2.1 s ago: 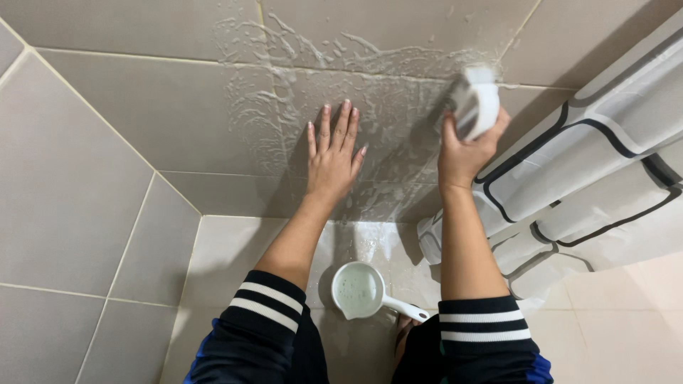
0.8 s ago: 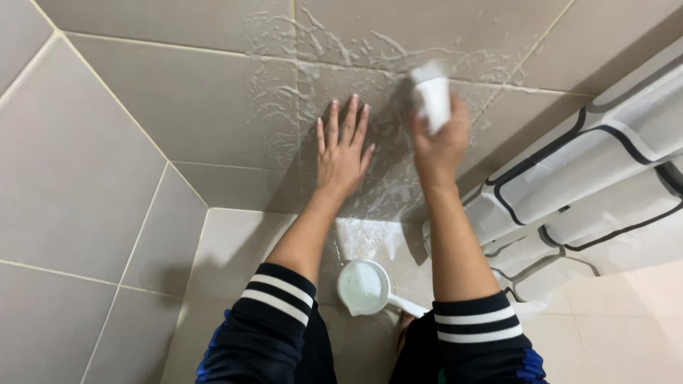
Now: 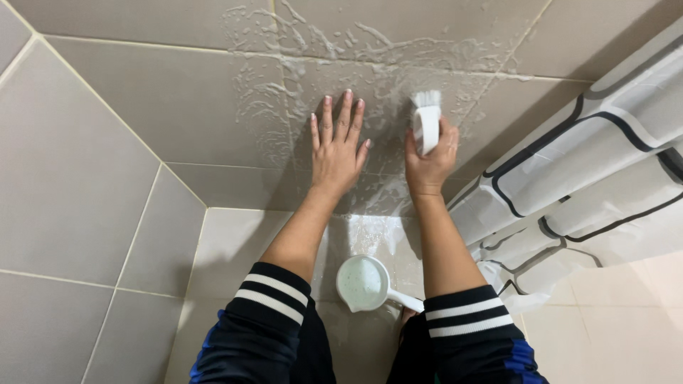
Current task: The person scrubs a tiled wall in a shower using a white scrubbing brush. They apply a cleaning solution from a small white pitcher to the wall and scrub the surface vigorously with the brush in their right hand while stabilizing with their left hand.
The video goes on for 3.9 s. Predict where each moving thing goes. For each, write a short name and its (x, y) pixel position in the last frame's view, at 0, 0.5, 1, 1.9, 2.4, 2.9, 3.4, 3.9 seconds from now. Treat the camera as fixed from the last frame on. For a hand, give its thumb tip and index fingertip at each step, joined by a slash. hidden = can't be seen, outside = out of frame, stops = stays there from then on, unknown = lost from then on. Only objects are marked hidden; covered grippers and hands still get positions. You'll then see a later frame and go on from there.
white scrubbing brush: (426, 121) (465, 121) (482, 97) (463, 117) (463, 122) (448, 132) (434, 151) (442, 156)
left hand: (369, 143)/(364, 103) (372, 144)/(370, 107) (375, 142)/(371, 104) (375, 144)/(373, 106) (384, 150)/(389, 115) stops
right hand: (412, 130)/(438, 119) (435, 126)/(475, 123) (452, 95)/(502, 93) (437, 115)/(482, 115) (440, 114)/(487, 122) (432, 124)/(469, 134) (417, 146)/(450, 153) (428, 149)/(459, 159)

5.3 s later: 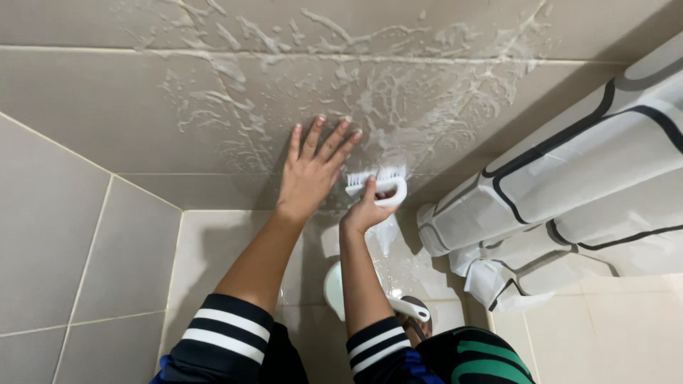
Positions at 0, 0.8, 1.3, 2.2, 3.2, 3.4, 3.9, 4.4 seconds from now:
white scrubbing brush: (379, 185) (387, 184) (395, 179) (408, 177) (388, 169) (386, 179) (352, 183) (342, 187)
left hand: (339, 166)/(362, 135) (334, 162)/(359, 134) (329, 159)/(358, 134) (327, 161)/(359, 134) (314, 152)/(337, 118) (300, 156)/(315, 125) (293, 167)/(314, 136) (306, 174)/(308, 134)
right hand: (374, 173)/(395, 185) (373, 181)/(402, 187) (378, 175)/(408, 180) (401, 165)/(421, 176) (363, 166)/(395, 170) (360, 173)/(395, 183) (328, 184)/(354, 183) (320, 188)/(351, 188)

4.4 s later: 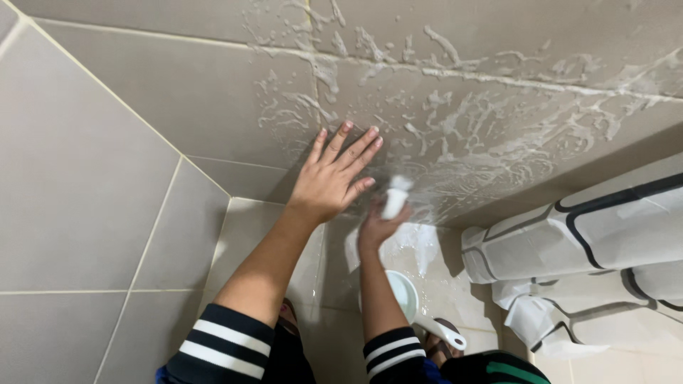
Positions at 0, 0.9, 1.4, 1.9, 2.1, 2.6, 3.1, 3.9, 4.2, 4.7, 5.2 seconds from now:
white scrubbing brush: (395, 197) (371, 189) (440, 188) (474, 159) (447, 122) (481, 112) (489, 121) (488, 146) (588, 104) (579, 99) (603, 90)
left hand: (374, 182)/(382, 144) (373, 182)/(381, 141) (377, 184)/(384, 142) (386, 175)/(388, 132) (394, 161)/(392, 115) (414, 159)/(396, 112) (421, 154)/(423, 113) (415, 154)/(421, 112) stops
right hand: (372, 195)/(403, 200) (364, 187)/(398, 193) (415, 184)/(460, 201) (440, 159)/(491, 167) (428, 133)/(462, 122) (473, 126)/(505, 111) (477, 138)/(513, 120) (477, 160)/(507, 144) (549, 109)/(609, 98) (542, 106)/(600, 92) (557, 99)/(628, 84)

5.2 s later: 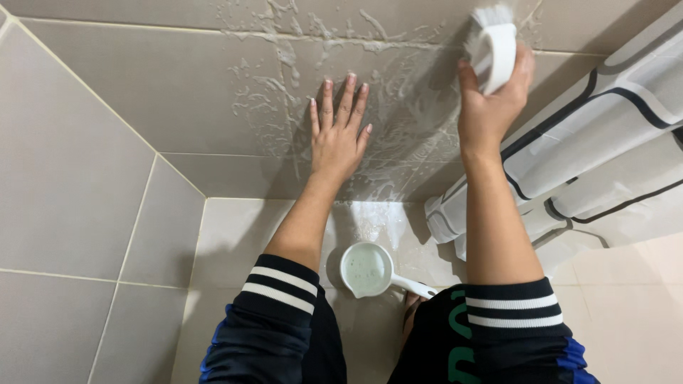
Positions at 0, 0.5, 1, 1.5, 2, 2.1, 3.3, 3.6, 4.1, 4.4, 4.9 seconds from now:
white scrubbing brush: (492, 49) (503, 60) (465, 78) (484, 69) (481, 80) (460, 90) (458, 86) (494, 84) (478, 98) (489, 65) (440, 70)
left hand: (370, 127)/(365, 88) (370, 127)/(369, 87) (373, 126)/(370, 87) (383, 130)/(385, 90) (379, 129)/(382, 90) (378, 129)/(381, 91) (377, 130)/(379, 91) (378, 134)/(379, 94) (374, 134)/(376, 95) stops
right hand: (463, 60)/(506, 43) (474, 69)/(511, 58) (443, 90)/(477, 75) (456, 79)/(494, 68) (458, 87)/(491, 76) (442, 105)/(468, 90) (438, 96)/(468, 84) (463, 87)/(500, 83) (453, 107)/(484, 100) (457, 75)/(494, 64) (425, 83)/(450, 71)

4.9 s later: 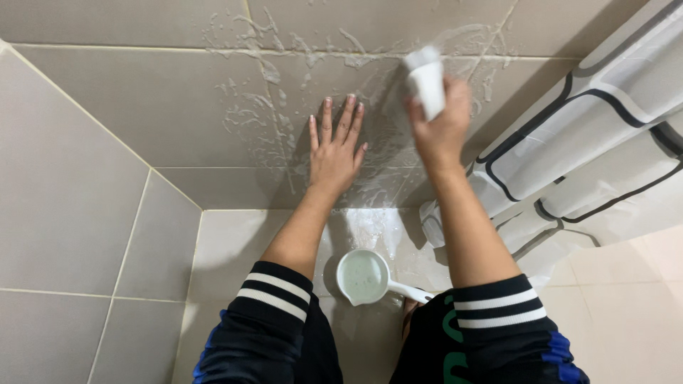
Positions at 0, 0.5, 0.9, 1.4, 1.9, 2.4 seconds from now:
white scrubbing brush: (426, 81) (426, 58) (431, 58) (458, 66) (429, 97) (384, 80)
left hand: (366, 146)/(364, 107) (362, 149)/(360, 107) (360, 150)/(361, 108) (370, 149)/(367, 108) (407, 166)/(406, 115) (373, 114)/(366, 69)
right hand: (412, 93)/(436, 82) (415, 67)/(442, 47) (405, 74)/(435, 65) (429, 74)/(471, 60) (402, 105)/(427, 98) (400, 108)/(417, 74)

